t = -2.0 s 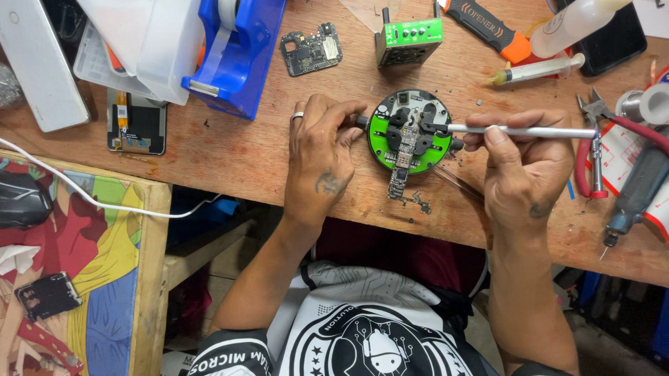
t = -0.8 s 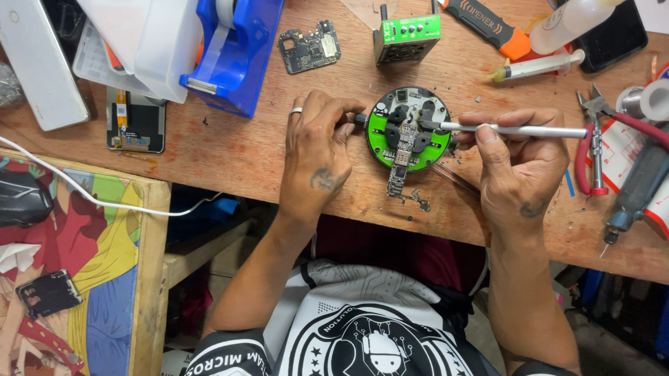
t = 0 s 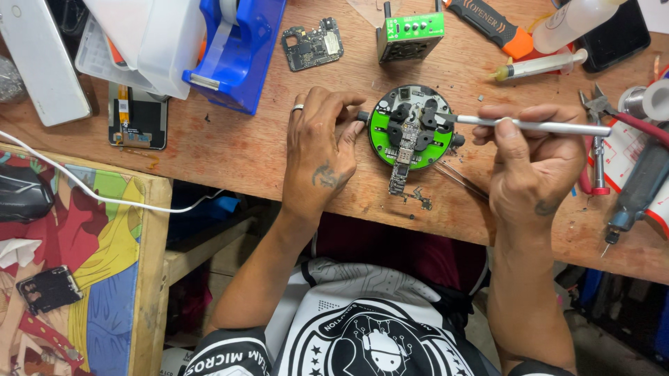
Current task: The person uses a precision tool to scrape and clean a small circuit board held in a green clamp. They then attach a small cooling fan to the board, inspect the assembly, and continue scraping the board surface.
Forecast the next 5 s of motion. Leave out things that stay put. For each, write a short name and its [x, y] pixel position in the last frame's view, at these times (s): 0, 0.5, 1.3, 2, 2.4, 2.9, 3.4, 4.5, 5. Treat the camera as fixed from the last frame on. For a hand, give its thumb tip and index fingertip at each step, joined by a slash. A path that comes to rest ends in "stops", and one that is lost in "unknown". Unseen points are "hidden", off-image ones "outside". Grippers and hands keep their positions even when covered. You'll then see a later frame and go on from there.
silver precision knife with blue end cap: [525, 125] [506, 105] [460, 110] [455, 111] [451, 119] [447, 115] [460, 101] [446, 133] [447, 135]
left hand: [359, 129]/[360, 106] [365, 100]/[366, 86] [351, 100]/[350, 90] [350, 101]/[348, 93] [345, 99]/[345, 91] [339, 93]/[344, 80] [339, 91]/[342, 79] [338, 88]/[341, 75] [339, 85]/[341, 72]
right hand: [509, 126]/[527, 125] [483, 105]/[492, 98] [442, 116]/[455, 110] [440, 125]/[447, 107] [447, 122]/[437, 103] [432, 117]/[432, 101] [439, 104]/[444, 86] [423, 135]/[440, 126] [424, 134]/[442, 130]

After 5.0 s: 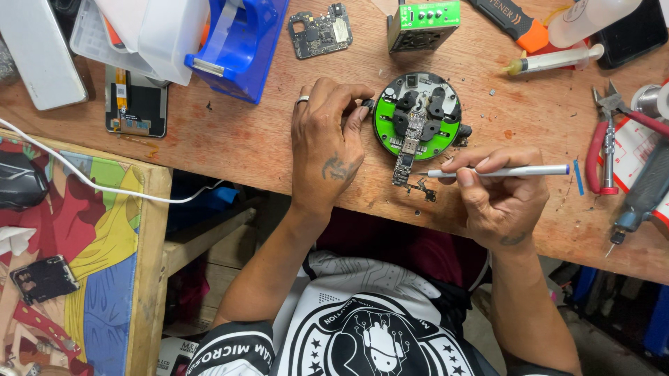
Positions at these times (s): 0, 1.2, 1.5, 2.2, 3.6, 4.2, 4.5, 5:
silver precision knife with blue end cap: [493, 172] [502, 169] [480, 182] [481, 186] [484, 169] [479, 131] [484, 148] [490, 156]
right hand: [465, 169]/[487, 166] [473, 162]/[497, 153] [454, 177]/[475, 171] [455, 174]/[478, 172] [454, 163]/[475, 154] [442, 146]/[458, 123] [448, 156]/[467, 140] [460, 157]/[479, 146]

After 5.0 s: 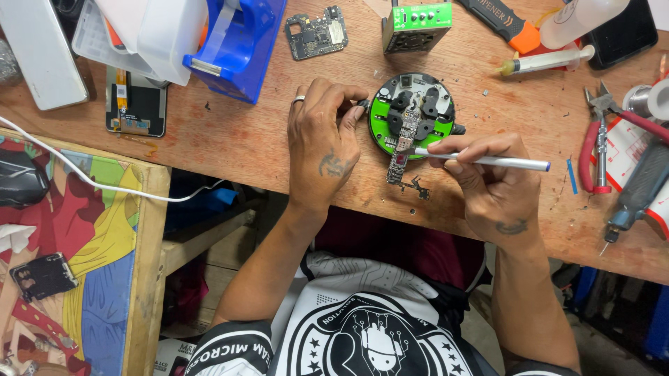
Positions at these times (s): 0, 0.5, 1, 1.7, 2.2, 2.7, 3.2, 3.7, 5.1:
silver precision knife with blue end cap: [479, 160] [471, 153] [476, 157] [479, 154] [491, 159] [486, 157] [484, 136] [477, 120] [480, 132]
right hand: [450, 161]/[468, 150] [438, 161]/[451, 149] [442, 161]/[459, 152] [451, 157]/[465, 148] [457, 156]/[473, 149] [458, 156]/[477, 147] [457, 140]/[469, 132] [459, 121]/[462, 118] [456, 134]/[457, 133]

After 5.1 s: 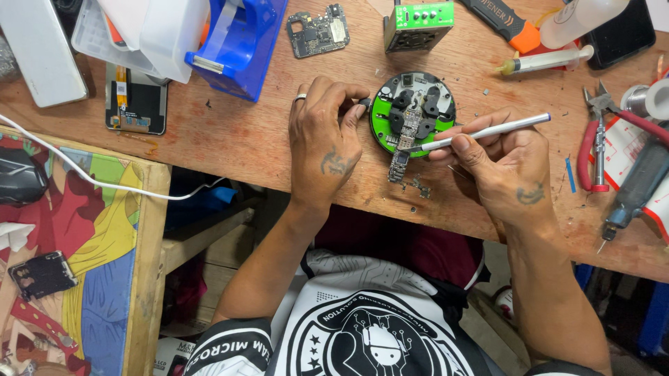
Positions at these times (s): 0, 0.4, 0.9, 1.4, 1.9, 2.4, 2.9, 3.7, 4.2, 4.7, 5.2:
silver precision knife with blue end cap: [480, 134] [483, 143] [477, 159] [469, 164] [465, 164] [475, 159] [469, 156] [466, 140] [468, 139] [471, 139] [478, 137]
left hand: [363, 107]/[364, 97] [364, 106]/[364, 97] [363, 109]/[364, 97] [361, 113]/[362, 102] [357, 111]/[358, 102] [352, 115]/[353, 106] [350, 117]/[351, 106] [349, 115]/[348, 107] [351, 113]/[350, 105] stops
right hand: [456, 135]/[457, 134] [458, 145]/[455, 138] [456, 159]/[467, 154] [458, 165]/[462, 159] [458, 170]/[459, 163] [469, 165]/[466, 153] [459, 164]/[459, 152] [454, 148]/[459, 139] [455, 146]/[458, 137] [459, 144]/[463, 135] [461, 142]/[464, 134]

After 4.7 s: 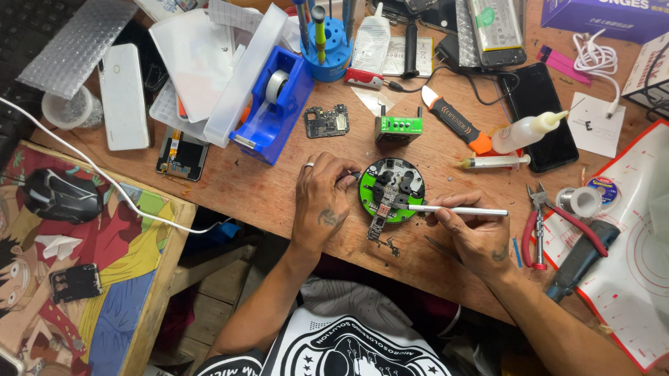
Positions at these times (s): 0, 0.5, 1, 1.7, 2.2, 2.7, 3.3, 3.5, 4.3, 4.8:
silver precision knife with blue end cap: [453, 210] [458, 209] [445, 223] [440, 228] [439, 225] [436, 231] [431, 230] [429, 228] [431, 218] [430, 216]
right hand: [442, 213]/[446, 206] [444, 212]/[447, 205] [431, 227]/[435, 219] [427, 231]/[431, 224] [440, 228]/[441, 221] [439, 245]/[437, 232] [440, 250]/[431, 231] [440, 253]/[428, 231] [451, 236]/[434, 218] [455, 234]/[432, 214]

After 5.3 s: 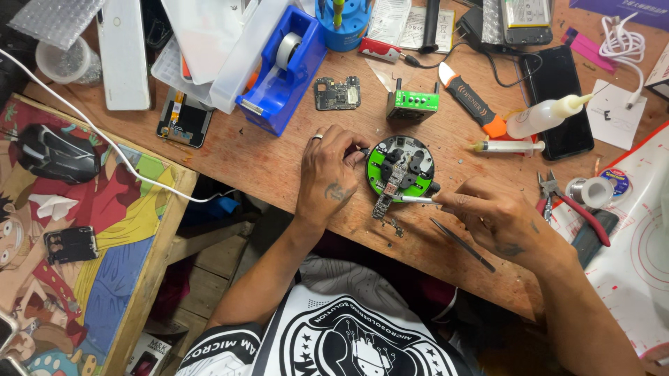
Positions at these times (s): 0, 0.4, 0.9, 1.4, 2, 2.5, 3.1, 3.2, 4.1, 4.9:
silver precision knife with blue end cap: [435, 201] [436, 203] [435, 207] [435, 202] [433, 200] [465, 183] [469, 169] [465, 167] [458, 168] [447, 142]
left hand: [362, 152]/[363, 146] [362, 152]/[365, 147] [363, 153]/[364, 147] [363, 153]/[364, 147] [364, 151]/[367, 144] [386, 166]/[392, 160] [385, 153]/[396, 147] [384, 153]/[393, 147] stops
right hand: [462, 220]/[436, 197] [451, 221]/[438, 203] [453, 231]/[436, 207] [455, 222]/[437, 200] [447, 212]/[437, 195] [451, 182]/[460, 172] [446, 168]/[445, 163] [443, 166]/[447, 162] [439, 166]/[438, 167] [431, 148]/[484, 100]

